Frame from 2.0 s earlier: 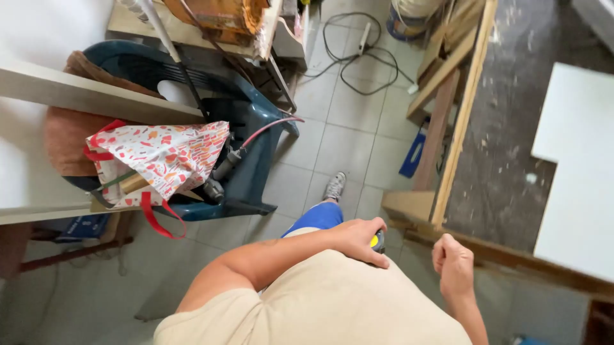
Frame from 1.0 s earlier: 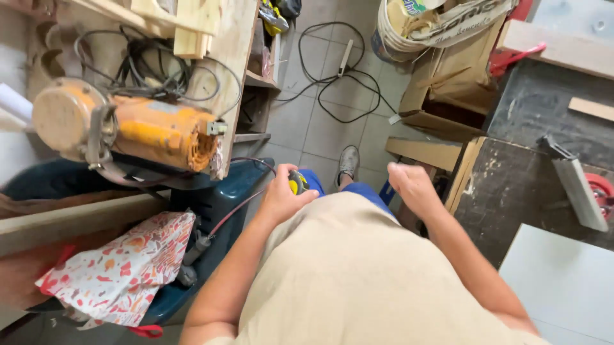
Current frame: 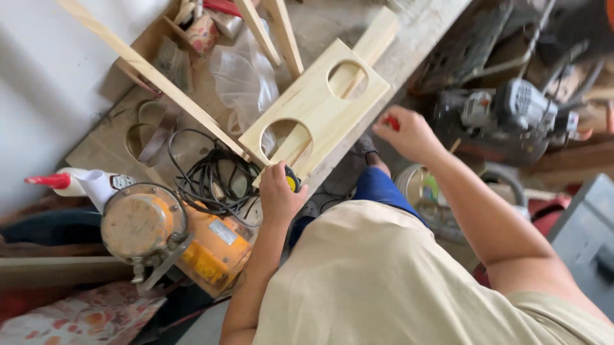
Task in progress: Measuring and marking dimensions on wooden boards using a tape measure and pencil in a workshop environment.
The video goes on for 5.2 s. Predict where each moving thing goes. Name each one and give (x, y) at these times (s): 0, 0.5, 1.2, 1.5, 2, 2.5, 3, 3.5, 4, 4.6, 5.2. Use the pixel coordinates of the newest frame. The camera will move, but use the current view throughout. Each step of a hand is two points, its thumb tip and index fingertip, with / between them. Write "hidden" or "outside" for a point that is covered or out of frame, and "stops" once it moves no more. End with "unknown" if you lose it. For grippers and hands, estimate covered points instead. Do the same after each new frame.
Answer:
yellow and black tape measure: (291, 180) (326, 134) (341, 97) stops
red pencil: (391, 122) outside outside (403, 41) (413, 82) (404, 84) (398, 86) (395, 91) (397, 94) (407, 87) (418, 80)
gray utility knife: hidden hidden hidden (385, 82) (375, 108) (385, 99) (385, 97) (381, 97) (380, 93) (395, 96) (329, 70)
left hand: (303, 185)/(284, 163) (336, 134)/(317, 114) (354, 93)/(331, 80) (400, 99)/(388, 87) (394, 127)/(378, 108) (408, 122)/(390, 107) (418, 112)/(391, 93) (395, 108)/(386, 128) (395, 102)/(387, 118) (396, 101)/(387, 118) (388, 87)/(377, 109)
right hand: (376, 130)/(382, 127) outside outside (390, 51)/(393, 51) (408, 77)/(398, 90) (400, 94)/(385, 93) (387, 97)/(385, 99) (386, 103)/(385, 102) (386, 104)/(389, 108) (407, 89)/(399, 103) (412, 82)/(412, 101)

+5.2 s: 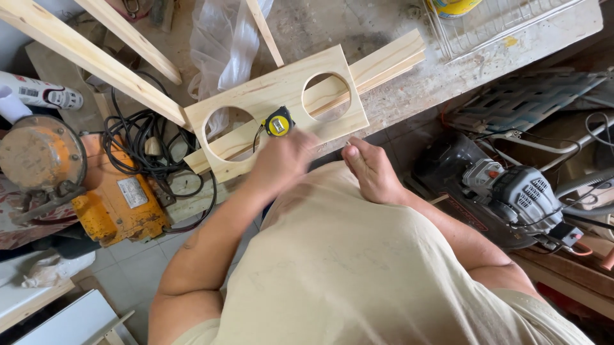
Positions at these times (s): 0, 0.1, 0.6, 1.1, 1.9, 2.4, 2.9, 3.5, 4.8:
red pencil: (360, 145) (362, 145) (354, 142) (346, 139) (344, 140) (343, 141) (347, 145) (342, 138) hidden
gray utility knife: (256, 93) (243, 82) (342, 151) (336, 145) (330, 150) (332, 149) (322, 148) (333, 147) hidden
left hand: (317, 141)/(304, 154) (249, 102)/(245, 119) (339, 158)/(318, 165) (334, 152)/(314, 163) (328, 158)/(310, 166) (331, 156)/(310, 164) (321, 155)/(302, 166) (330, 155)/(311, 167) (291, 137)/(282, 145)
right hand: (350, 146)/(345, 164) (364, 148)/(358, 167) (352, 145)/(338, 157) (348, 146)/(345, 152) (343, 151)/(337, 164) (344, 147)/(345, 161) (344, 150)/(338, 159) (345, 144)/(340, 159) (342, 137)/(339, 152)

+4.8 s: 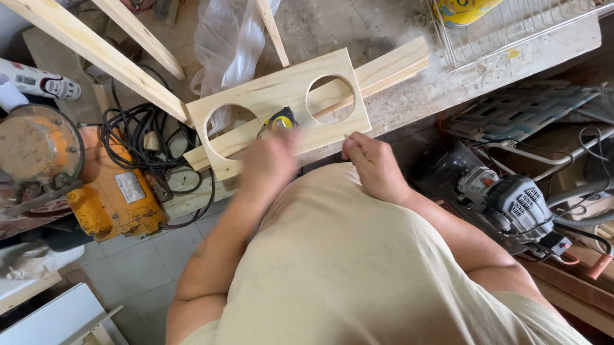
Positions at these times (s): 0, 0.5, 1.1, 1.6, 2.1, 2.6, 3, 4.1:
red pencil: hidden (347, 143) hidden hidden (347, 138) (359, 137) (348, 138) hidden
gray utility knife: hidden (335, 153) (329, 151) (331, 155) (337, 150) (318, 138) (340, 147) (318, 134)
left hand: (296, 139)/(286, 146) (334, 158)/(314, 172) (330, 155)/(310, 161) (330, 163)/(312, 174) (333, 156)/(318, 171) (315, 148)/(298, 159) (336, 155)/(317, 168) (319, 148)/(312, 141)
right hand: (348, 140)/(344, 156) (351, 147)/(343, 162) (347, 144)/(345, 162) (351, 149)/(341, 160) (353, 143)/(347, 161) (358, 141)/(346, 146) (351, 142)/(345, 163) (358, 133)/(352, 156)

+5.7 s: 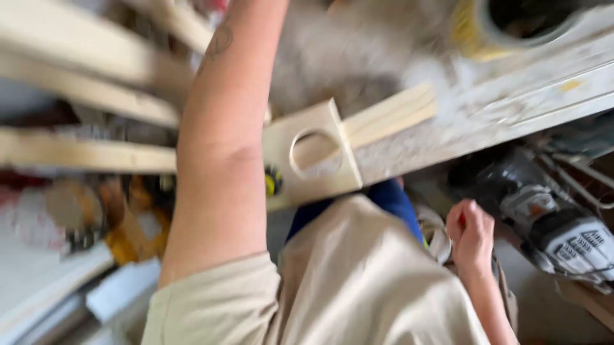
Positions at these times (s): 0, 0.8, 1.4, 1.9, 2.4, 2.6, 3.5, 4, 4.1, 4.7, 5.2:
yellow and black tape measure: (272, 182) (278, 174) (180, 330) outside outside outside outside outside outside outside outside
red pencil: (461, 219) hidden hidden hidden hidden hidden outside outside outside outside outside
right hand: (465, 202)/(454, 230) (307, 191)/(319, 212) (146, 317)/(155, 319) (115, 333)/(126, 336) outside outside outside outside outside outside outside

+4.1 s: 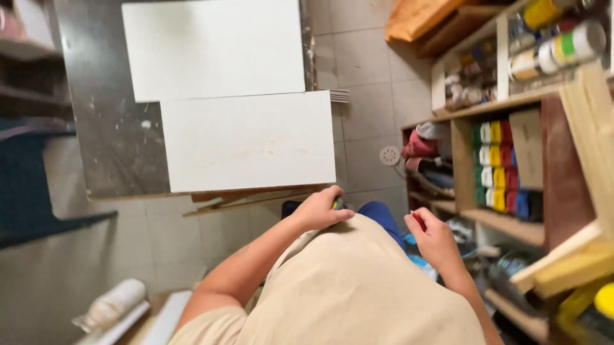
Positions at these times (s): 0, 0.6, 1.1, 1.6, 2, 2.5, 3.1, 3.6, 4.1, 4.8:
yellow and black tape measure: (337, 203) (378, 155) (345, 91) (284, 29) outside (318, 89) (340, 96) (350, 58) (361, 125) (354, 152)
red pencil: (418, 219) (471, 56) (420, 6) outside outside outside outside outside (268, 12) (215, 77)
white rectangular board: (216, 48) (216, 48) (216, 48) (216, 48) (216, 48) (252, 48) (245, 33) (242, 62) (249, 77) (272, 89)
left hand: (353, 217)/(342, 198) (401, 150)/(367, 149) (363, 82)/(332, 82) (302, 26)/(272, 23) outside (304, 74)/(307, 100) (319, 90)/(319, 95) (330, 54)/(332, 63) (360, 106)/(351, 117) (332, 164)/(327, 166)
right hand: (407, 219)/(410, 227) (455, 70)/(459, 75) (413, 18)/(419, 22) outside outside outside outside (303, 16)/(297, 12) (267, 32)/(265, 25) (236, 79)/(231, 74)

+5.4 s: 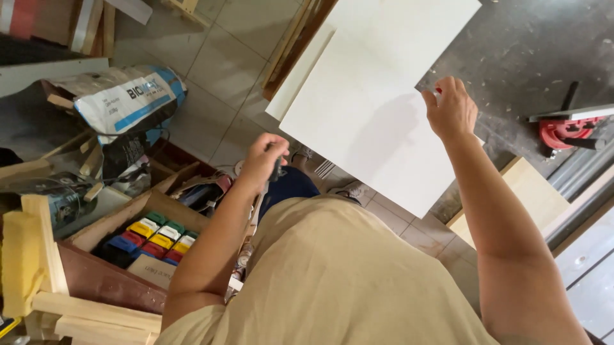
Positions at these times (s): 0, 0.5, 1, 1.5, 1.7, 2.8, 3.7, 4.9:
yellow and black tape measure: (275, 169) (371, 177) (392, 200) (474, 204) (473, 202) (466, 140) (476, 161) (479, 161)
red pencil: (438, 91) (473, 79) (473, 79) (473, 79) (473, 79) (380, 117) (377, 114) (315, 21)
left hand: (288, 143)/(284, 143) (370, 157)/(369, 150) (380, 201)/(377, 188) (355, 92)/(357, 85) (428, 87)/(437, 80) (374, 123)/(375, 117) (376, 117)/(369, 123) (319, 35)/(317, 35)
right hand: (426, 94)/(437, 91) (361, 201)/(365, 147) (380, 209)/(381, 187) (459, 204)/(452, 200) (476, 203)/(461, 202) (467, 140)/(457, 141) (480, 157)/(473, 162) (471, 159)/(468, 158)

